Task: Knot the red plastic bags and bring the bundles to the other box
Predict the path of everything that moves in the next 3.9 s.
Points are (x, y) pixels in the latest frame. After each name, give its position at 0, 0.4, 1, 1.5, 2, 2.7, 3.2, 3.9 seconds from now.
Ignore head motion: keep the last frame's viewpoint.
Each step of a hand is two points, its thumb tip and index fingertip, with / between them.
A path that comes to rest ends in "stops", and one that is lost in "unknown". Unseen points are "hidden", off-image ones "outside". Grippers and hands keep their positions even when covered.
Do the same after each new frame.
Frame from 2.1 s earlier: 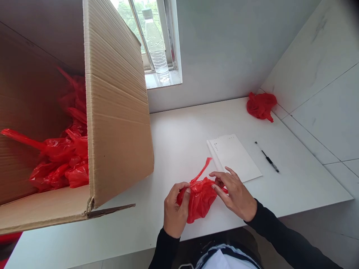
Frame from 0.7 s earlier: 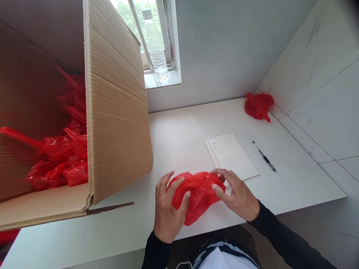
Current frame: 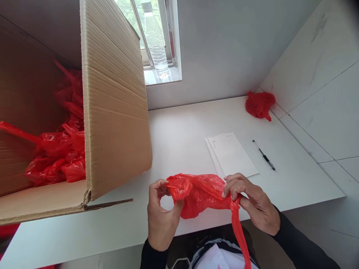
red plastic bag: (199, 194) (200, 203) (199, 205) (190, 205) (188, 202) (190, 209) (191, 208) (194, 207)
left hand: (181, 192)/(169, 185) (170, 199)/(176, 196) (161, 207)/(179, 197) (190, 223)/(183, 212) (170, 216)/(170, 227) (171, 215)/(176, 211) (167, 209)/(170, 224) (163, 204)/(167, 221)
right hand: (240, 195)/(235, 204) (220, 203)/(211, 204) (208, 224)/(199, 224) (196, 196)/(195, 198) (197, 196)/(192, 191) (193, 209)/(188, 201) (197, 200)/(190, 194) (210, 208)/(204, 204)

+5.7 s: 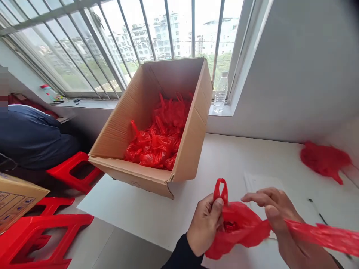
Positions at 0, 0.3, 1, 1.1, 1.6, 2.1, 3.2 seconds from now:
red plastic bag: (237, 227) (243, 224) (234, 227) (231, 228) (231, 227) (235, 227) (235, 225)
left hand: (222, 198)/(231, 209) (254, 217)/(258, 222) (239, 220)/(235, 216) (236, 218)/(233, 210) (229, 211)/(230, 204) (227, 210)/(230, 203) (219, 215)/(224, 197)
right hand: (268, 205)/(249, 205) (238, 212)/(227, 187) (238, 232)/(226, 195) (238, 224)/(229, 204) (237, 207)/(236, 215) (235, 207)/(227, 209) (248, 207)/(249, 213)

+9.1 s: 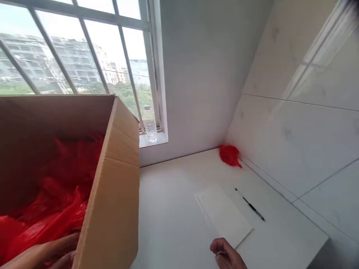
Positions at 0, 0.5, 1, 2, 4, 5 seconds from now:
red plastic bag: (229, 155) (229, 155) (211, 199) (201, 254) outside outside

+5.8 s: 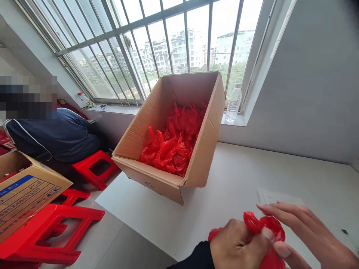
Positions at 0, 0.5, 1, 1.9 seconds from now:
red plastic bag: (264, 241) (255, 242) (248, 245) (243, 239)
left hand: (266, 233)/(266, 252) (243, 234)/(252, 233) (236, 227)/(242, 212) (232, 229)/(235, 208)

